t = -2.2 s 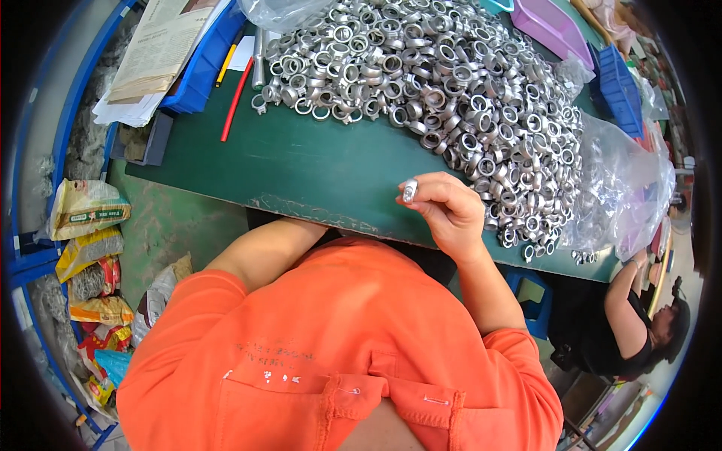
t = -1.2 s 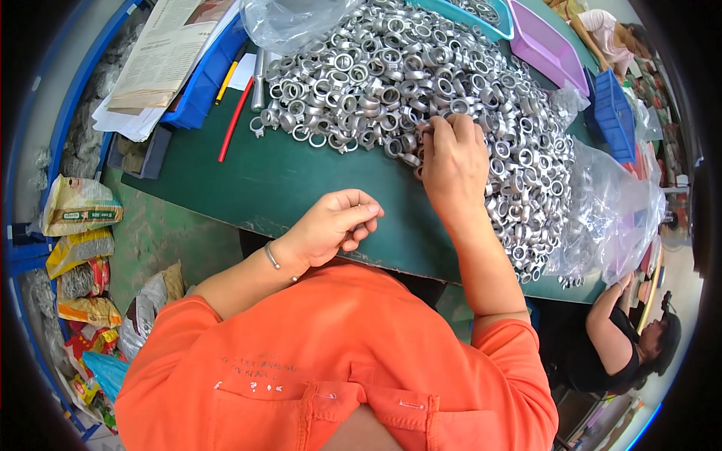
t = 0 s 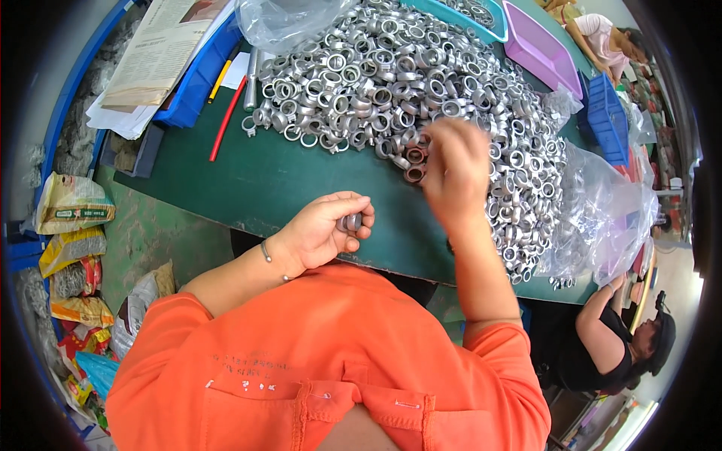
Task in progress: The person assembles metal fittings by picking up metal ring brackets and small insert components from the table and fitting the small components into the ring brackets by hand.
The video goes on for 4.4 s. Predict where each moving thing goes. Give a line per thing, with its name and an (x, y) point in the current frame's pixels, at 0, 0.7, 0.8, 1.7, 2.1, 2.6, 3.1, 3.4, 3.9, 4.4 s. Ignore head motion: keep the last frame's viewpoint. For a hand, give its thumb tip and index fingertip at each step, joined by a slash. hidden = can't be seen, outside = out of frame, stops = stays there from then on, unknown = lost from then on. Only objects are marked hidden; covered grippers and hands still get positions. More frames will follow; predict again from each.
silver metal ring bracket: (351, 222) (338, 203) (339, 205) (337, 209) (347, 220) (338, 205) (339, 226) (340, 230) (329, 250) hidden
silver metal ring bracket: hidden (374, 200) (377, 206) (392, 217) (349, 249) (348, 241) (350, 223) (351, 226) (332, 260) hidden
silver metal ring bracket: hidden hidden hidden hidden hidden (376, 200) (383, 217) (383, 221) (338, 246) hidden
left hand: (362, 197)/(367, 209) (357, 199)/(362, 203) (360, 201)/(364, 207) (363, 211)/(363, 214) (366, 218)/(367, 222) (356, 198)/(362, 202) (372, 231)/(370, 228) (373, 234)/(371, 230) (339, 225)/(352, 231) (316, 205)/(328, 205)
right hand: (442, 148)/(433, 130) (368, 213)/(382, 204) (365, 224)/(380, 215) (397, 212)/(373, 212) (406, 179)/(402, 162) (378, 217)/(383, 208) (402, 206)/(394, 189) (404, 201)/(378, 205) (400, 179)/(403, 170) (400, 194)/(388, 200)

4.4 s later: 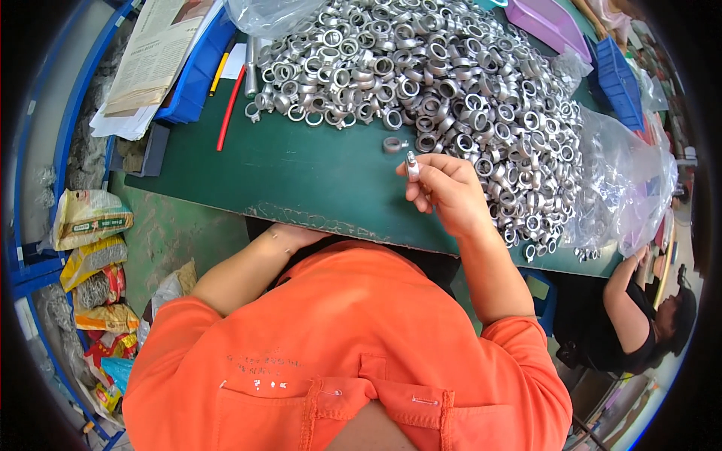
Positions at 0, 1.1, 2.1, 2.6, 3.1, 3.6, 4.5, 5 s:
silver metal ring bracket: (412, 168) hidden (344, 196) (342, 204) (331, 184) (335, 199) hidden hidden
silver metal ring bracket: (393, 144) (393, 144) (376, 186) (356, 193) (348, 193) (341, 194) hidden hidden
silver metal ring bracket: hidden hidden hidden hidden (371, 161) (379, 183) (353, 207) (344, 196)
silver metal ring bracket: (393, 120) (393, 120) (393, 120) (393, 120) (393, 120) (393, 120) (388, 147) (375, 180)
left hand: (329, 186)/(343, 184) (337, 175)/(374, 192) (375, 200)/(369, 192) (349, 186)/(373, 176) (355, 179)/(357, 178) (372, 198)/(370, 191) (360, 189)/(363, 190) (370, 196)/(371, 192)
right hand: (413, 164)/(402, 171) (368, 227)/(367, 231) (383, 206)/(391, 174) (388, 204)/(374, 200) (380, 173)/(379, 167) (403, 175)/(389, 165) (396, 158)/(395, 147) (387, 189)/(387, 173)

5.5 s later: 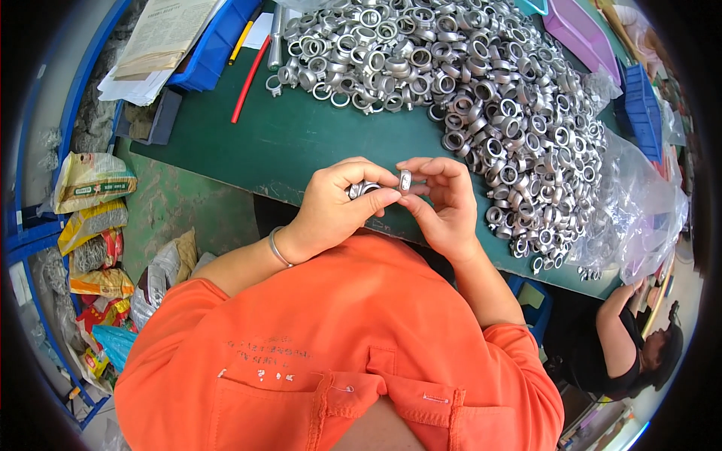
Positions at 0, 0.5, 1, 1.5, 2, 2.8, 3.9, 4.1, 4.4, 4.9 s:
silver metal ring bracket: (365, 189) (357, 180) (352, 205) hidden hidden hidden hidden hidden hidden hidden
silver metal ring bracket: (405, 180) (408, 183) (372, 198) (313, 228) hidden hidden hidden hidden hidden hidden
silver metal ring bracket: hidden hidden hidden (425, 171) (433, 194) (445, 198) (384, 192) (384, 193) hidden hidden
silver metal ring bracket: hidden hidden hidden hidden (455, 171) (455, 171) (429, 195) (430, 196) (412, 212) (383, 205)
left hand: (391, 193)/(395, 186) (387, 179)/(388, 174) (374, 175)/(389, 175) (320, 213)/(331, 211) (366, 177)/(374, 176) (401, 213)/(405, 219) (419, 194)/(418, 197) (419, 197)/(419, 199) (408, 190)/(421, 193) (397, 178)/(404, 193)
right hand: (402, 200)/(423, 166) (404, 196)/(427, 170) (448, 166)/(446, 143) (430, 190)/(432, 171) (430, 213)/(447, 185) (441, 199)/(437, 182) (431, 208)/(433, 202) (428, 210)/(434, 202) (412, 239)/(415, 230) (434, 191)/(435, 181)

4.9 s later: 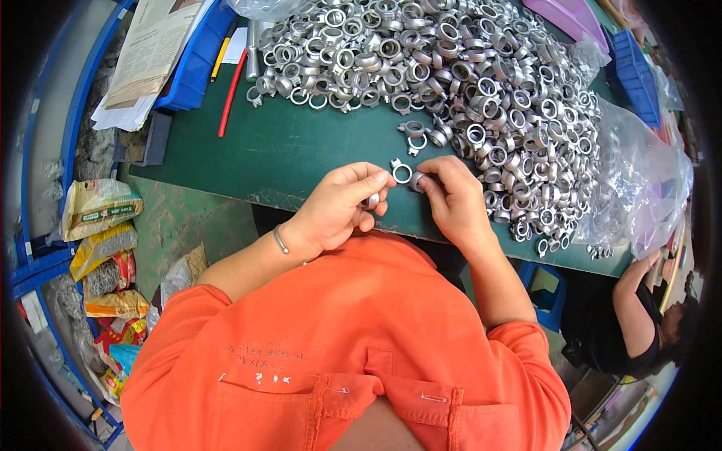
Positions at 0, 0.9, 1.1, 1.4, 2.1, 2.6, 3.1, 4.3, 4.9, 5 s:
silver metal ring bracket: hidden (362, 196) (365, 193) (365, 214) hidden hidden hidden hidden hidden hidden
silver metal ring bracket: (371, 201) (374, 192) (378, 189) (376, 221) hidden hidden hidden hidden hidden hidden
silver metal ring bracket: (419, 182) (409, 195) (439, 184) (385, 209) (354, 201) (358, 210) (357, 189) hidden hidden hidden
silver metal ring bracket: (402, 173) (402, 173) (402, 173) (402, 173) (393, 171) (396, 177) (398, 185) (368, 203) (357, 193) (358, 196)
silver metal ring bracket: (417, 141) (417, 141) (417, 141) (417, 141) (417, 141) (417, 141) (417, 141) (411, 160) (397, 180) (399, 183)
left hand: (382, 172)/(392, 186) (397, 192)/(400, 179) (397, 196)/(401, 188) (382, 177)/(398, 200) (369, 168)/(369, 170) (376, 172)/(389, 184) (385, 188)/(391, 194) (376, 182)/(381, 180) (387, 195)/(388, 186) (389, 197)/(389, 189)
right hand: (424, 182)/(424, 172) (410, 204)/(415, 188) (433, 184)/(428, 170) (415, 187)/(404, 179) (396, 184)/(396, 173) (402, 196)/(422, 181) (400, 204)/(419, 177) (420, 156)/(418, 147) (411, 179)/(406, 173) (418, 168)/(408, 160)

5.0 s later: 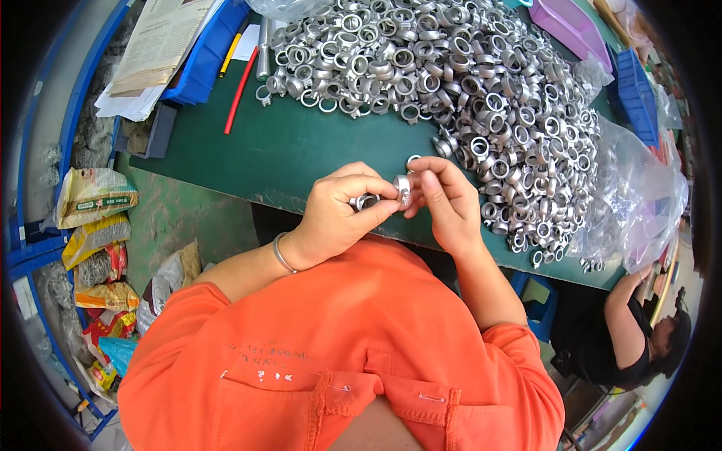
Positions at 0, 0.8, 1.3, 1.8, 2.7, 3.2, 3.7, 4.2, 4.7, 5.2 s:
silver metal ring bracket: (364, 202) (292, 240) hidden hidden hidden hidden hidden hidden hidden hidden
silver metal ring bracket: (403, 191) (304, 240) hidden hidden hidden hidden hidden hidden hidden hidden
silver metal ring bracket: (414, 163) (416, 171) (422, 198) (416, 186) (347, 160) (314, 149) (358, 175) (362, 180) (376, 190) (375, 190)
silver metal ring bracket: hidden hidden hidden hidden hidden hidden hidden (437, 162) (415, 186) (418, 189)
left hand: (393, 204)/(393, 196) (307, 222)/(316, 230) (360, 175)/(367, 176) (315, 244)/(316, 240) (386, 176)/(400, 165) (329, 139)/(317, 119) (375, 185)/(369, 129) (389, 183)/(388, 156) (408, 198)/(409, 195) (407, 197)/(407, 191)
right hand: (423, 177)/(413, 169) (428, 181)/(426, 172) (419, 209)/(438, 189) (416, 182)/(412, 179) (406, 205)/(401, 195) (347, 103)/(335, 79) (406, 200)/(394, 170) (447, 176)/(442, 169) (421, 204)/(423, 198) (425, 201)/(429, 172)

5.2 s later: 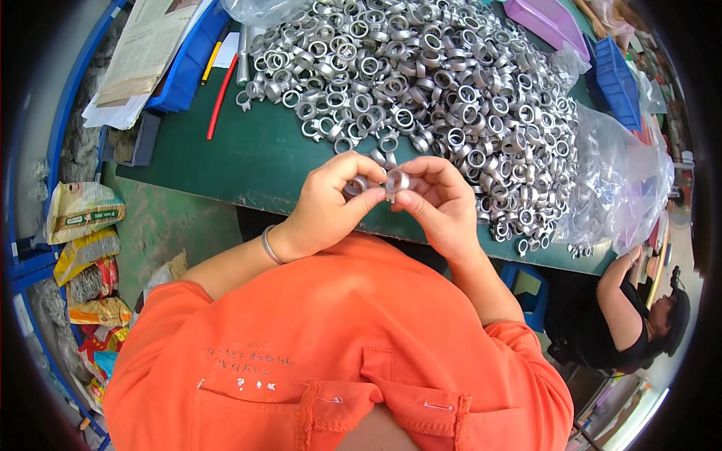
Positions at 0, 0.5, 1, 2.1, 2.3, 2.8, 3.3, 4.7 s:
silver metal ring bracket: (396, 183) (381, 189) (357, 210) (360, 205) hidden hidden hidden hidden
silver metal ring bracket: hidden (433, 182) (413, 188) (355, 180) (350, 186) (355, 196) (355, 207) (344, 188)
silver metal ring bracket: (409, 185) (409, 185) (409, 185) (409, 185) (407, 188) (398, 196) (399, 197) (350, 214)
left hand: (385, 191)/(385, 185) (378, 187)/(388, 175) (379, 191)/(378, 191) (372, 174)/(384, 175) (377, 184)/(383, 185) (386, 200)/(386, 204) (386, 208)/(386, 202) (373, 186)/(377, 189)
right hand: (404, 193)/(406, 165) (448, 183)/(449, 169) (415, 205)/(416, 195) (427, 184)/(427, 175) (411, 202)/(412, 193) (399, 214)/(405, 207) (407, 206)/(402, 207) (387, 208)/(392, 192)

